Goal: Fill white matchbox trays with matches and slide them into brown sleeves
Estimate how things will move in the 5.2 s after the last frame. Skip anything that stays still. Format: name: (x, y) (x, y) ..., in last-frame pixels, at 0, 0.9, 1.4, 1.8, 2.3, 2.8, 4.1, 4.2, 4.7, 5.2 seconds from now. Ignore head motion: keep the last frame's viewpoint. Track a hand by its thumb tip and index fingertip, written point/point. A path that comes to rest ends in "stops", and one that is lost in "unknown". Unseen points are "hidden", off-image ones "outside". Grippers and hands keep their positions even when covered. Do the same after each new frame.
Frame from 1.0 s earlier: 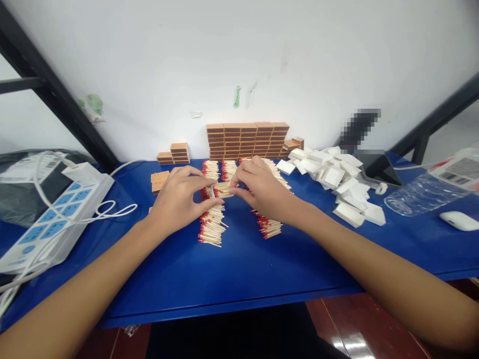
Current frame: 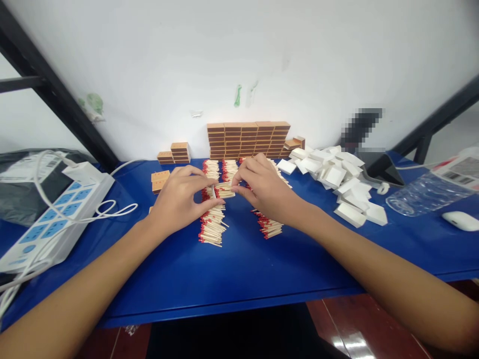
white matchbox tray: (224, 190) (223, 190) (223, 190) (224, 190) (226, 193) (213, 176) (222, 190) (226, 193) (215, 180) (214, 180)
left hand: (224, 200)/(219, 185) (223, 199)/(218, 183) (222, 199)/(218, 183) (223, 198)/(218, 183) (225, 202)/(221, 186) (213, 184)/(205, 170) (220, 198)/(216, 183) (225, 203)/(221, 186) (217, 189)/(208, 176) (216, 189)/(206, 176)

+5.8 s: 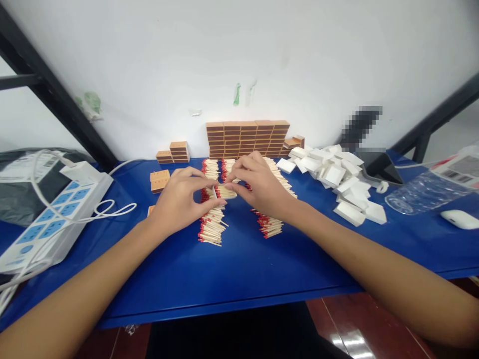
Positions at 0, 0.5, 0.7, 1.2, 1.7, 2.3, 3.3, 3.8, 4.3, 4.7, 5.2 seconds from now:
white matchbox tray: (225, 191) (212, 177) (212, 176) (213, 177) (213, 177) (212, 177) (222, 189) (212, 176) (212, 179) (212, 178) (219, 185)
left hand: (224, 201)/(219, 185) (214, 186)/(203, 173) (213, 186)/(204, 172) (215, 186)/(205, 174) (214, 186)/(205, 174) (214, 185)/(204, 174) (222, 198)/(217, 184) (214, 186)/(204, 174) (214, 187)/(204, 175) (214, 187)/(204, 175) (219, 194)/(211, 179)
right hand: (228, 183)/(228, 188) (235, 187)/(232, 187) (235, 187)/(233, 187) (236, 187)/(237, 189) (241, 186)/(241, 189) (232, 187)/(234, 192) (228, 187)/(229, 194) (236, 185)/(236, 184) (237, 183)/(239, 186) (236, 194)/(239, 192) (229, 185)/(232, 187)

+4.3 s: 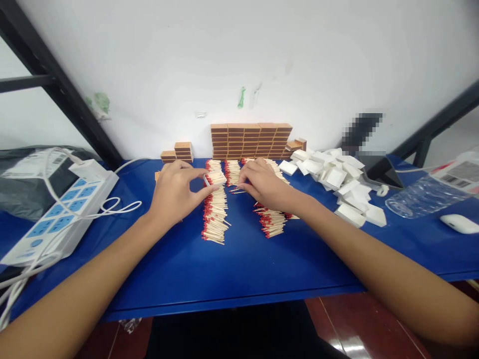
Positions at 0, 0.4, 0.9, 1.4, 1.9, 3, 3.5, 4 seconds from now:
white matchbox tray: (216, 178) (215, 178) (223, 185) (225, 188) (228, 191) (240, 179) (242, 176) (235, 182)
brown matchbox sleeve: (163, 183) (163, 183) (163, 183) (163, 183) (163, 183) (165, 181) (173, 183) (214, 184)
left hand: (217, 187)/(208, 175) (218, 186)/(208, 175) (222, 193)/(214, 179) (224, 198)/(218, 183) (227, 201)/(222, 186) (172, 175)/(166, 175) (185, 188)/(175, 185) (220, 195)/(216, 179)
right hand: (240, 183)/(241, 187) (238, 194)/(241, 192) (233, 185)/(235, 187) (230, 189)/(231, 190) (232, 192)/(233, 194) (242, 186)/(246, 177) (243, 186)/(247, 176) (237, 195)/(243, 183)

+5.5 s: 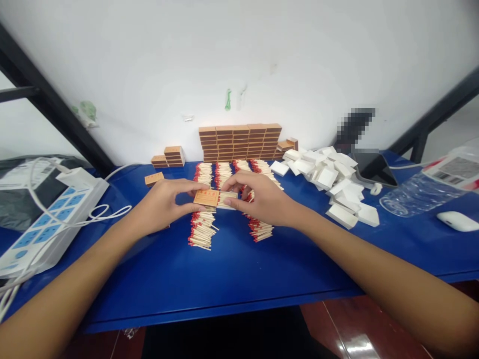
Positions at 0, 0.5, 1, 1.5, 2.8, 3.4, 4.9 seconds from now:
white matchbox tray: (227, 199) (228, 204) (229, 201) (210, 190) hidden hidden hidden
brown matchbox sleeve: (207, 197) (209, 201) (209, 198) (208, 190) (163, 193) (162, 192) (165, 198)
pair of brown matchboxes: (144, 220) (144, 220) (144, 220) (144, 220) (144, 220) (144, 220) (167, 208)
left hand: (210, 209)/(211, 190) (212, 211)/(213, 192) (212, 212)/(213, 189) (213, 206)/(207, 182) (178, 193)/(164, 184) (172, 195)/(162, 181) (170, 217)/(179, 190)
right hand: (226, 200)/(225, 194) (223, 202)/(223, 197) (220, 193)/(227, 192) (223, 191)/(226, 194) (236, 188)/(236, 194) (238, 188)/(237, 192) (239, 185)/(238, 190)

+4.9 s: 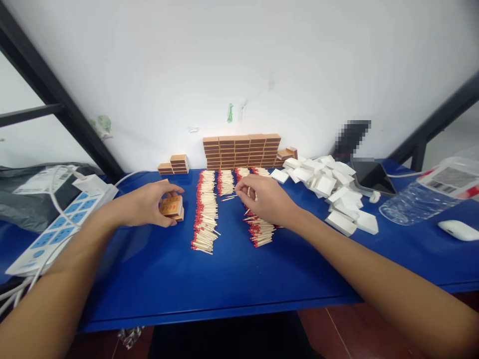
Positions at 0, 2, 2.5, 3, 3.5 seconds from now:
brown matchbox sleeve: (171, 203) (152, 179) (156, 157) (155, 154) (151, 152)
pair of brown matchboxes: (174, 212) (158, 187) (159, 163) (157, 161) (154, 160)
left hand: (175, 222)/(184, 195) (163, 194)/(159, 185) (160, 167)/(160, 157) (162, 166)/(157, 153) (162, 159)/(153, 151)

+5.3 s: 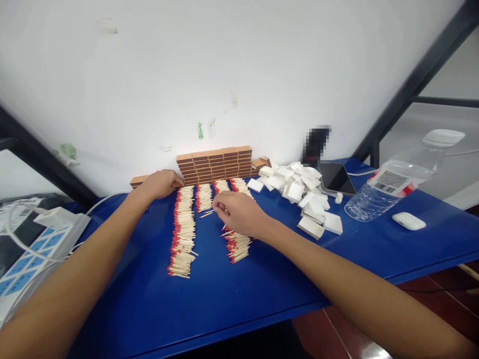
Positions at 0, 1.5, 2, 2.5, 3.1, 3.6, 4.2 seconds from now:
pair of brown matchboxes: (136, 182) (136, 182) (136, 186) (135, 189) (138, 189) (144, 187) (150, 186)
short stack of brown matchboxes: hidden hidden (142, 186) (146, 185) (150, 184) (155, 184) (161, 183)
taller stack of brown matchboxes: hidden hidden (158, 184) (163, 183) (166, 182) (171, 181) (176, 180)
left hand: (176, 188)/(184, 189) (176, 184)/(177, 184) (136, 178)/(129, 187) (141, 173)/(139, 183) (143, 172)/(145, 186) (144, 170)/(141, 181) (155, 168)/(155, 181)

